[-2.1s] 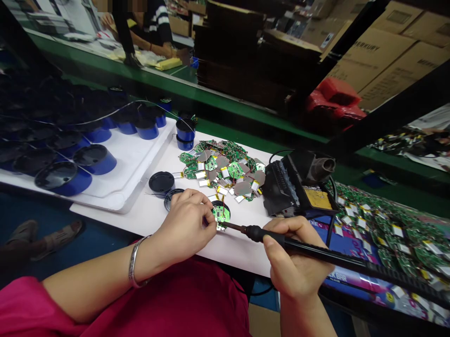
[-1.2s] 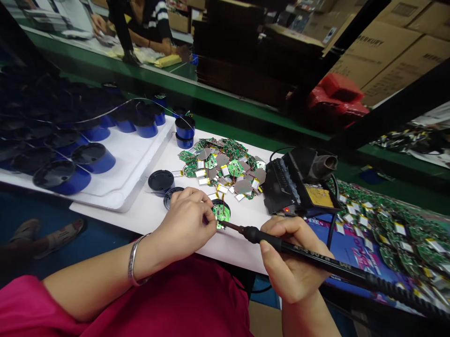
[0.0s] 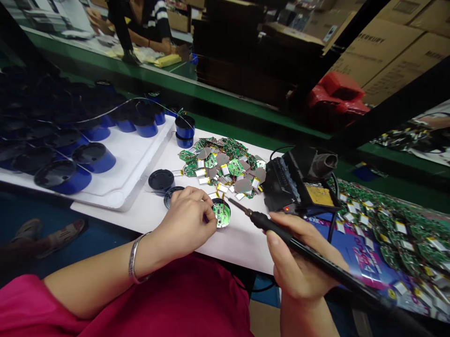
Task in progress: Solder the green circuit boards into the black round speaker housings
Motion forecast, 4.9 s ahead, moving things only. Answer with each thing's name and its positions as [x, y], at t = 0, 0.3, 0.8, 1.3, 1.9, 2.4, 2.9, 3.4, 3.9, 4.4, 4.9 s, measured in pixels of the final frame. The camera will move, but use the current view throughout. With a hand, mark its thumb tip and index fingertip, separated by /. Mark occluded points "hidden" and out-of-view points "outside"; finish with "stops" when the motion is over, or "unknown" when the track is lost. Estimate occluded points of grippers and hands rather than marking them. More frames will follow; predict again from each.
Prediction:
black soldering iron: [299, 246] [258, 248] [244, 241] [259, 234] [257, 228] [259, 240] [344, 248] [342, 264] [282, 248] [268, 246] [243, 240]
black and blue round speaker housing: [220, 211] [221, 211] [227, 213] [233, 215] [233, 116] [234, 107] stops
round green circuit board: [221, 214] [222, 215] [224, 216] [227, 216] [235, 115] [225, 103] hidden hidden hidden hidden hidden
black and blue round speaker housing: [172, 197] [172, 197] [172, 197] [172, 197] [172, 197] [172, 197] [212, 216] [219, 214] stops
round green circuit board: hidden hidden hidden hidden hidden hidden hidden [242, 160] [242, 189] [244, 193] [223, 211]
left hand: [211, 218]/[212, 227] [213, 217]/[211, 225] [215, 222]/[213, 222] [218, 220]/[227, 202] [237, 121]/[234, 111] [215, 168]/[220, 141] [204, 222]/[217, 203] [234, 173]/[243, 169] [237, 187]/[231, 188] [223, 203]/[213, 188] [213, 209]/[218, 209]
right hand: [268, 230]/[273, 218] [242, 229]/[240, 216] [234, 234]/[230, 220] [245, 225]/[244, 216] [245, 227]/[243, 216] [245, 229]/[244, 220] [381, 273]/[353, 217] [323, 242]/[334, 222] [258, 216]/[270, 201] [247, 213]/[262, 202] [229, 223]/[233, 214]

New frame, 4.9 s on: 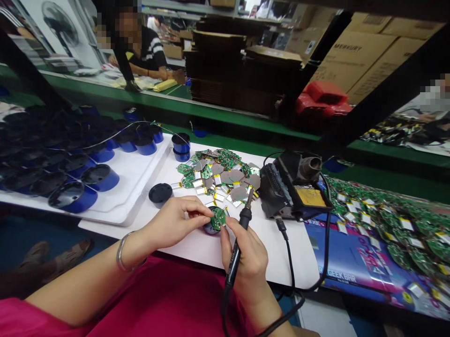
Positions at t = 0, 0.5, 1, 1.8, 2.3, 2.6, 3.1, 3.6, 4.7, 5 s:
black soldering iron: [238, 245] [249, 247] [250, 247] [243, 248] [286, 285] [277, 283] [269, 277] [263, 279] [246, 251] [243, 250]
left hand: [209, 217]/[214, 217] [220, 221]/[222, 224] [222, 222]/[223, 226] [215, 225]/[215, 232] stops
right hand: [225, 230]/[227, 220] [229, 227]/[232, 217] [230, 223]/[234, 214] [233, 230]/[234, 215] [263, 258]/[268, 263] [251, 256]/[257, 262] [246, 252]/[252, 257] [239, 251]/[248, 260] [231, 229]/[227, 213] [229, 231]/[227, 216]

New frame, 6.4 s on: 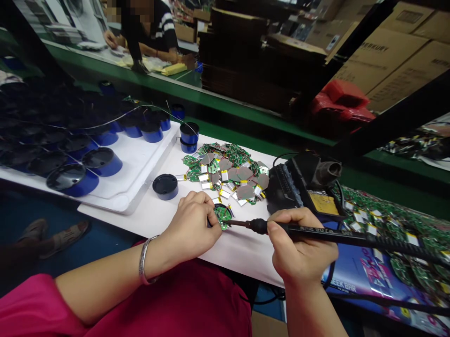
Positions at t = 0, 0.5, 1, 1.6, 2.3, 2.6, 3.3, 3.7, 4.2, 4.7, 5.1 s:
black soldering iron: [299, 232] [296, 229] [295, 231] [302, 236] [304, 235] [287, 229] [288, 235] [290, 233] [297, 233] [335, 249] [346, 257]
black and blue round speaker housing: [221, 216] [222, 215] [223, 215] [223, 216] [223, 216] [224, 217] [253, 127] [241, 122] [236, 121] stops
round green circuit board: [223, 217] [224, 216] [225, 217] [225, 218] [225, 218] [228, 219] [261, 124] [254, 120] [241, 113] stops
black and blue round speaker housing: [165, 186] [165, 186] [165, 186] [165, 186] [165, 186] [165, 186] [165, 186] [165, 186] [168, 187] [217, 220] [217, 220]
left hand: [214, 223]/[214, 230] [213, 223]/[215, 229] [213, 222]/[215, 229] [213, 222]/[215, 229] [214, 222]/[214, 230] [219, 225]/[223, 218] [238, 143]/[247, 127] [244, 124]/[242, 115] [176, 192]/[180, 166] [218, 230]/[223, 207] [225, 168]/[226, 165]
right hand: [270, 219]/[273, 226] [267, 218]/[271, 226] [263, 222]/[271, 228] [270, 223]/[279, 230] [276, 217]/[278, 216] [266, 209]/[271, 198] [272, 215]/[281, 208] [275, 213]/[278, 206] [276, 214]/[282, 207] [321, 225]/[317, 215] [333, 231]/[327, 220]

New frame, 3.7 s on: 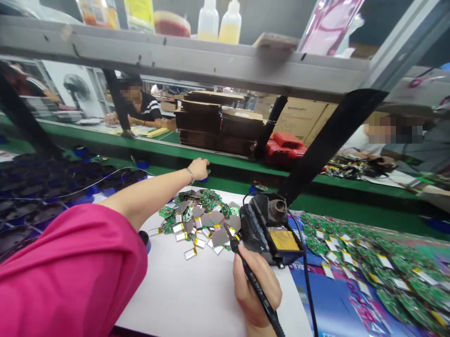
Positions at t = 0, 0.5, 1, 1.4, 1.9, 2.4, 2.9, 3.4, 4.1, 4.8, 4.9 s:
black soldering iron: [253, 280] [259, 279] [286, 291] [294, 297] [273, 306] [260, 295] [241, 297] [221, 291] [216, 328] [218, 319] [225, 318]
black and blue round speaker housing: [203, 175] [180, 187] stops
round green circuit board: [197, 182] [183, 181] stops
black and blue round speaker housing: [144, 242] [138, 245] [186, 277] [184, 278] [184, 278] [184, 278] [184, 278] [187, 280] [183, 289] [187, 290] [187, 290]
round green circuit board: hidden hidden hidden hidden [200, 222] [199, 221] [205, 247] [209, 240] [193, 283] [192, 287] [192, 287]
left hand: [211, 173]/[209, 166] [145, 251]/[152, 220] [188, 290]/[195, 260] [196, 215]/[198, 212] [196, 222]/[202, 216] [201, 220]/[204, 216] [204, 244]/[208, 219] [184, 304]/[194, 268] [184, 282]/[192, 284] [194, 282]/[200, 285] [195, 282]/[199, 286]
right hand: [240, 258]/[238, 250] [240, 259]/[243, 250] [268, 266]/[270, 255] [278, 270]/[276, 258] [250, 267]/[250, 250] [231, 260]/[237, 247] [215, 254]/[218, 242] [217, 243]/[217, 233] [202, 293]/[204, 279] [201, 285]/[201, 273] [204, 283]/[205, 271]

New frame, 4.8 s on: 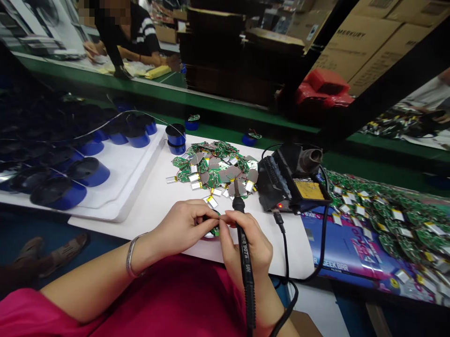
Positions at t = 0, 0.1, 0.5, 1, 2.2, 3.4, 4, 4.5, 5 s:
black soldering iron: [244, 248] [251, 248] [261, 240] [255, 239] [259, 237] [256, 238] [253, 246] [294, 259] [277, 301]
left hand: [217, 221]/[222, 223] [218, 221]/[221, 224] [217, 217]/[220, 222] [217, 219]/[220, 222] [215, 211]/[216, 216] [215, 215]/[218, 220] [216, 221]/[216, 226] [214, 226]/[213, 234] [213, 228]/[213, 235]
right hand: [226, 223]/[227, 214] [228, 222]/[230, 212] [231, 219]/[238, 208] [226, 220]/[234, 209] [228, 219]/[237, 207] [224, 217]/[232, 205] [229, 228]/[232, 216] [269, 242]/[273, 224] [264, 281]/[268, 281]

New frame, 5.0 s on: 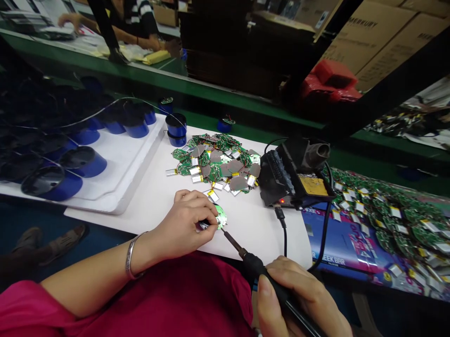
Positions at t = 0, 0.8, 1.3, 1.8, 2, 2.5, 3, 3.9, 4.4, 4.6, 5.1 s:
black soldering iron: [281, 296] [261, 291] [248, 297] [284, 296] [301, 267] [257, 173] [251, 178] [250, 176] [249, 234] [243, 246] [240, 247]
right hand: [268, 276]/[272, 276] [249, 273]/[252, 273] [240, 282]/[236, 280] [271, 285]/[273, 273] [275, 244]/[282, 238] [241, 161]/[239, 161] [236, 164]/[234, 170] [235, 161]/[232, 167] [232, 222]/[229, 207] [229, 230]/[224, 218] [228, 232]/[225, 217]

